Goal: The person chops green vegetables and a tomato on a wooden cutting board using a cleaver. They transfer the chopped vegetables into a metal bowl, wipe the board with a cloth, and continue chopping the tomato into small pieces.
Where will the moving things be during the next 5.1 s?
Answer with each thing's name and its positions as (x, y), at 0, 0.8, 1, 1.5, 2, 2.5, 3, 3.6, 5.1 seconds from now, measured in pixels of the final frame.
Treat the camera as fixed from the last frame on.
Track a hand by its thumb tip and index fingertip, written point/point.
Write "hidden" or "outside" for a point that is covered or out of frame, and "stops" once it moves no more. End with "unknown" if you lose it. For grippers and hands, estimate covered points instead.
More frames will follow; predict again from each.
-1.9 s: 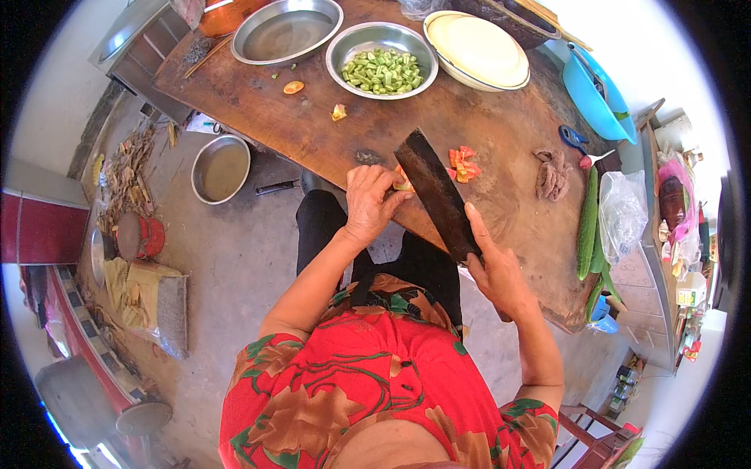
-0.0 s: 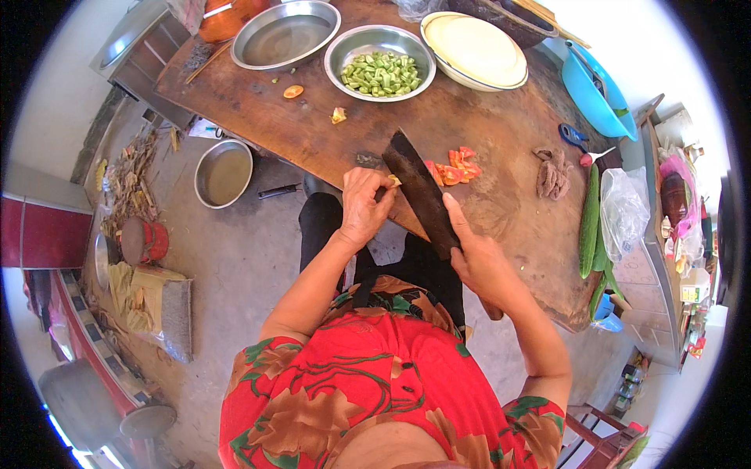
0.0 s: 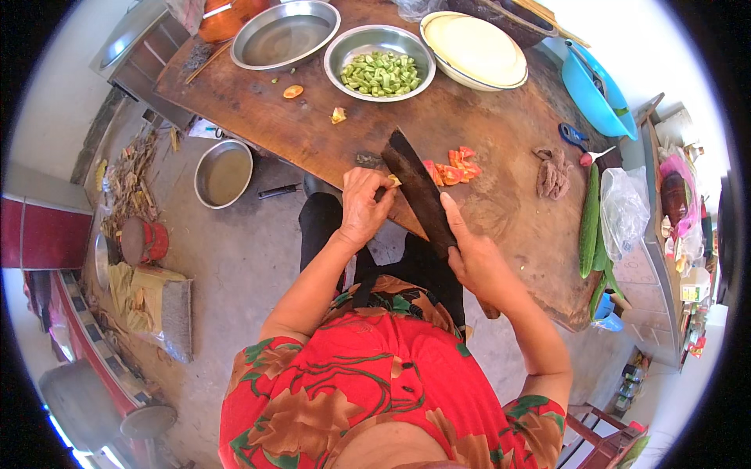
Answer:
cleaver with wooden handle: (425, 202) (445, 199) (445, 199) (439, 207) (449, 196) (443, 201) (438, 200) (430, 202) (495, 194)
yellowish tomato core piece: (393, 181) (368, 166) (363, 166) (389, 164) (395, 178) (394, 178) (393, 176) (390, 178) (368, 138)
left hand: (392, 191)/(388, 186) (361, 173)/(359, 170) (354, 172)/(355, 171) (381, 185)/(376, 183) (395, 184)/(397, 170) (390, 178)/(387, 165) (390, 184)/(388, 176) (390, 183)/(388, 176) (367, 145)/(364, 134)
right hand: (458, 252)/(453, 191) (460, 253)/(478, 196) (460, 253)/(480, 197) (456, 260)/(473, 204) (464, 254)/(484, 196) (459, 256)/(477, 198) (459, 258)/(470, 200) (455, 258)/(461, 198) (504, 240)/(513, 203)

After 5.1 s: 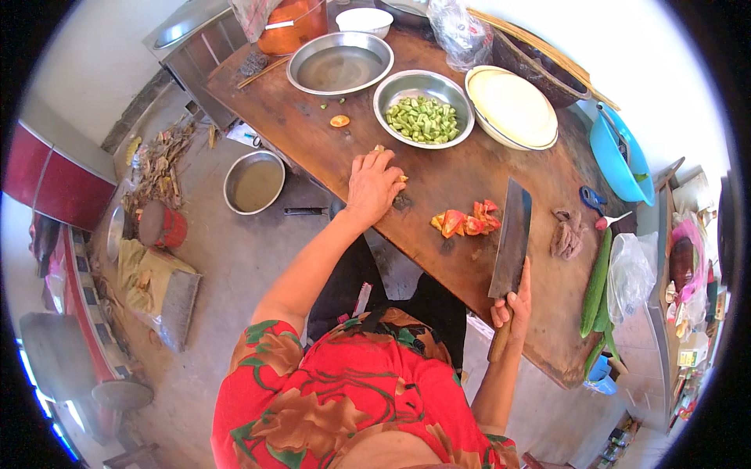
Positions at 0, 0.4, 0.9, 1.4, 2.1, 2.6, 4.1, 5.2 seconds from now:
cleaver with wooden handle: (510, 249) (509, 253) (518, 255) (516, 254) (513, 253) (504, 254) (479, 231) (485, 249)
yellowish tomato core piece: (402, 178) (370, 141) (358, 136) stops
yellowish tomato scrap: (379, 149) (366, 139) (351, 128) stops
left hand: (400, 185)/(400, 174) (369, 146)/(365, 138) (442, 224)/(441, 196) (437, 221)/(444, 207) (459, 233)/(466, 220) (460, 230)/(464, 220) (459, 227)/(460, 223) (430, 223)/(433, 211)
right hand: (512, 293)/(527, 259) (511, 295)/(525, 261) (515, 296)/(530, 264) (515, 296)/(529, 265) (512, 297)/(527, 263) (508, 305)/(531, 256) (485, 276)/(498, 225) (496, 302)/(515, 252)

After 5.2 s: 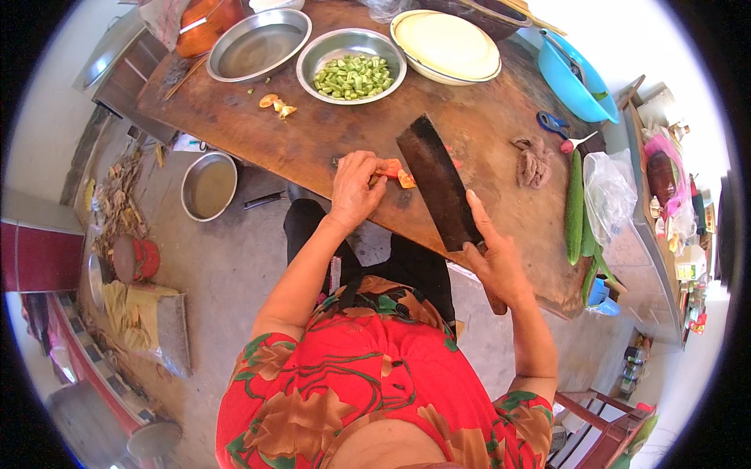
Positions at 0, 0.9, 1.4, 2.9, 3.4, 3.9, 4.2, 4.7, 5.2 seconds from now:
cleaver with wooden handle: (444, 193) (417, 180) (414, 193) (482, 204) (450, 198) (449, 210) (447, 214) (421, 213) (393, 110)
chopped red tomato pieces: (404, 177) (404, 177) (404, 177) (430, 165) (431, 165) (427, 163) (427, 162) (423, 165) (374, 113)
left hand: (382, 180)/(382, 167) (382, 175)/(383, 169) (379, 178)/(379, 173) (412, 186)/(390, 145) (447, 176)/(432, 140) (437, 171)/(430, 149) (436, 170)/(430, 147) (434, 174)/(427, 149) (363, 50)/(348, 47)
right hand: (469, 246)/(477, 190) (454, 220)/(436, 166) (452, 246)/(440, 188) (484, 238)/(507, 208) (451, 235)/(479, 198) (450, 251)/(479, 211) (448, 255)/(476, 218) (420, 247)/(449, 206) (397, 160)/(430, 109)

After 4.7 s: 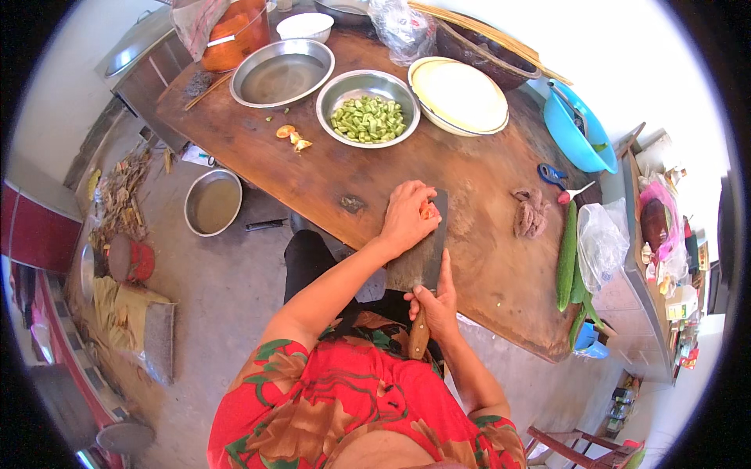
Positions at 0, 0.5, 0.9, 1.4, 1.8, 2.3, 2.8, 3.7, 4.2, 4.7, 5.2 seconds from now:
cleaver with wooden handle: (420, 256) (406, 158) (480, 219) (527, 276) (553, 298) (555, 302) (566, 296) (570, 290) (575, 295) (568, 336) (585, 290)
pinkish-brown cloth: (529, 212) (529, 212) (529, 212) (529, 212) (531, 212) (521, 212) (494, 241) (347, 208) (418, 233) (482, 291) (425, 234)
chopped red tomato pieces: (427, 211) (384, 156) (347, 114) stops
left hand: (436, 219)/(432, 195) (382, 93)/(368, 88) (418, 150)/(417, 136) (480, 228)/(484, 210) (525, 229)/(530, 196) (529, 231)/(536, 214) (498, 259)/(507, 241) (342, 221)/(334, 198) (425, 243)/(425, 225) (502, 325)/(510, 313) (448, 255)/(450, 246)
right hand: (416, 288)/(447, 252) (404, 206)/(440, 159) (475, 265)/(507, 229) (513, 321)/(540, 291) (536, 341)/(559, 312) (534, 343)/(558, 315) (543, 342)/(565, 311) (541, 340)/(566, 302) (548, 337)/(570, 301) (557, 358)/(582, 325) (558, 337)/(578, 304)

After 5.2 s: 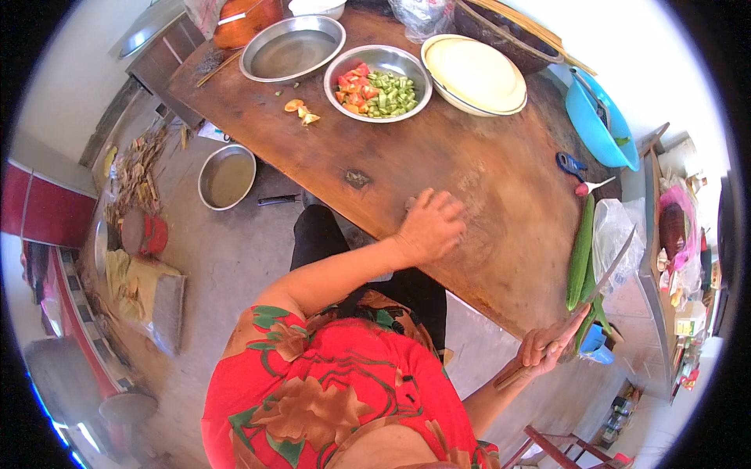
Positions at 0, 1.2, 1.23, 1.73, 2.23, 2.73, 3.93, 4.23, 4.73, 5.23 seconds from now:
cleaver with wooden handle: (596, 290) (580, 265) (580, 265) (555, 272) (549, 276) (554, 279) (540, 243) (510, 232) (486, 233) (465, 231)
pinkish-brown cloth: (432, 215) (328, 140) (330, 140) (395, 216) (451, 180) (455, 189) (261, 135) (262, 118) stops
left hand: (456, 239)/(459, 230) (350, 143)/(346, 132) (350, 146)/(347, 134) (407, 238)/(413, 223) (478, 200)/(484, 190) (481, 221)/(487, 212) (283, 126)/(279, 116) (286, 98)/(279, 93) (298, 130)/(282, 114) (316, 123)/(291, 105)
right hand: (564, 338)/(588, 304) (540, 333)/(570, 285) (539, 330)/(568, 284) (532, 322)/(555, 279) (528, 329)/(551, 285) (533, 331)/(559, 287) (518, 309)/(543, 257) (500, 291)/(532, 250) (476, 283)/(511, 247) (460, 292)/(496, 246)

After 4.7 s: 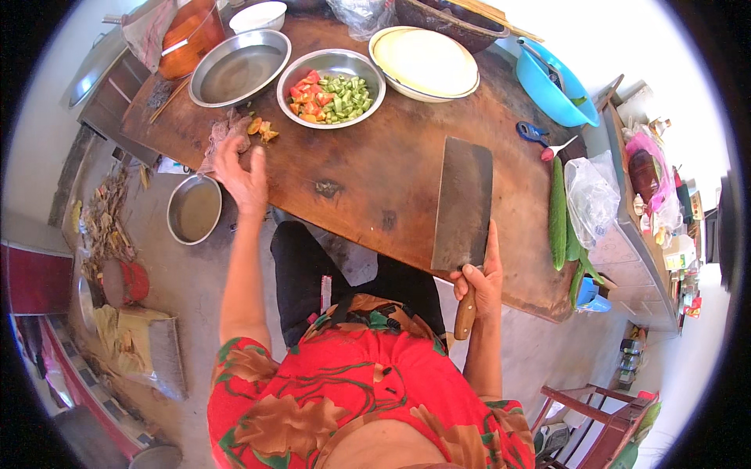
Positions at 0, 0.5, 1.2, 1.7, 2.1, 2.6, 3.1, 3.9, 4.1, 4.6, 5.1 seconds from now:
cleaver with wooden handle: (464, 216) (443, 218) (450, 219) (420, 203) (401, 225) (444, 200) (490, 199) (504, 202) (500, 201) (495, 211) (495, 211)
pinkish-brown cloth: (225, 138) (224, 143) (218, 142) (404, 207) (358, 147) (404, 230) (415, 198) (395, 199) stops
left hand: (259, 149)/(241, 136) (276, 139)/(248, 125) (226, 148)/(215, 138) (408, 232)/(406, 201) (365, 167)/(351, 138) (391, 206)/(417, 203) (415, 207)/(413, 187) (286, 124)/(257, 107) (279, 118)/(252, 104) (266, 119)/(250, 104) (265, 114)/(252, 102)
right hand: (464, 265)/(490, 224) (450, 277)/(476, 226) (453, 271)/(481, 226) (422, 264)/(451, 208) (416, 283)/(439, 224) (443, 248)/(470, 206) (490, 229)/(509, 203) (505, 240)/(519, 220) (501, 242)/(515, 224) (535, 248)/(539, 236) (513, 258)/(522, 247)

